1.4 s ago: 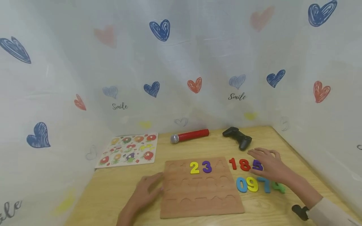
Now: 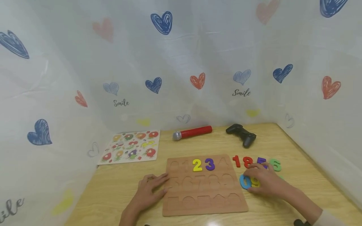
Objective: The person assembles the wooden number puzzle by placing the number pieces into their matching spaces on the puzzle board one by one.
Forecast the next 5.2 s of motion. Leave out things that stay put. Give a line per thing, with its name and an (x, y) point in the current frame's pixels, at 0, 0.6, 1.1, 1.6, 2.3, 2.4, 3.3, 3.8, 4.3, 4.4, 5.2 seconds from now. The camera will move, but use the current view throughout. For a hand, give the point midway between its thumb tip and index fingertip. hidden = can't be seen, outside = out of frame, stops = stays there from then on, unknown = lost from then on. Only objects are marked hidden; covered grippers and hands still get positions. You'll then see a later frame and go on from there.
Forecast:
blue wooden number 0: (245, 182) (241, 175) (231, 172) (221, 170) (211, 168) (209, 168) (197, 165) (192, 165) (188, 165) (187, 165) (179, 164)
right hand: (245, 185) (240, 178) (230, 175) (221, 173) (211, 171) (209, 171) (195, 169) (191, 168) (187, 168) (186, 168) (178, 167)

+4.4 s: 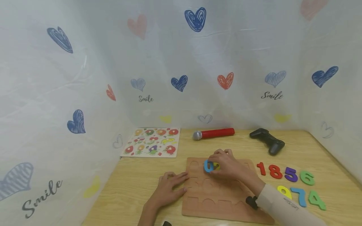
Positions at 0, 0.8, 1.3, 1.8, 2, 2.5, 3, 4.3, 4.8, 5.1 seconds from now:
blue wooden number 0: (209, 166) (200, 165) (196, 166) stops
right hand: (207, 170) (199, 168) (194, 169) (193, 169) (193, 169) (192, 169) (203, 170) (232, 172) (241, 172) (245, 173)

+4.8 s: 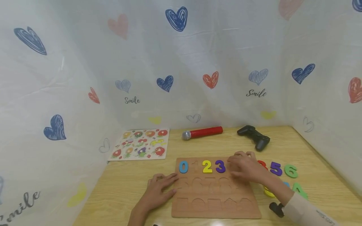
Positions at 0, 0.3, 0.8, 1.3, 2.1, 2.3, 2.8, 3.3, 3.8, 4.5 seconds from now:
red wooden number 1: hidden hidden hidden (249, 166) (249, 165) (249, 165) (246, 164) (240, 164) (236, 164) (231, 164)
right hand: (228, 170) (233, 171) (239, 169) (244, 169) (247, 168) (248, 168) (244, 168) (238, 168) (234, 168) (229, 168)

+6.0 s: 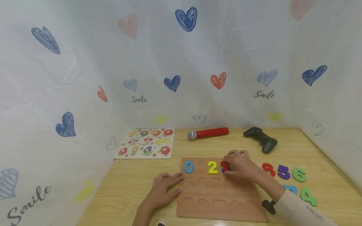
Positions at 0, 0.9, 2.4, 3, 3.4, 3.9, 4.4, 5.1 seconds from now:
red wooden number 1: (225, 166) (216, 166) (205, 166) (202, 167) stops
right hand: (223, 170) (214, 170) (203, 170) (199, 171) (198, 171) (198, 171) (209, 173) (227, 178)

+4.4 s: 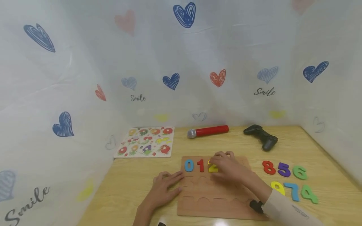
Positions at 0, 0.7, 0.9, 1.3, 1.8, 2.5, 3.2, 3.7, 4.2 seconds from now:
right hand: (209, 171) (227, 176) (232, 177) (242, 180) (255, 183) (272, 188) (289, 191) (298, 192) (305, 195)

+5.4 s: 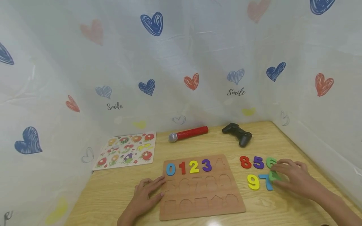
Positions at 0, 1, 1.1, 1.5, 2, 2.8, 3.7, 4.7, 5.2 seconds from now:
green wooden number 4: (274, 176) (257, 170) (256, 170) (251, 169) (242, 167) (233, 165) (225, 164) (219, 162) (218, 162)
right hand: (272, 179) (254, 173) (253, 172) (247, 171) (240, 170) (231, 168) (223, 166) (217, 166) (218, 165)

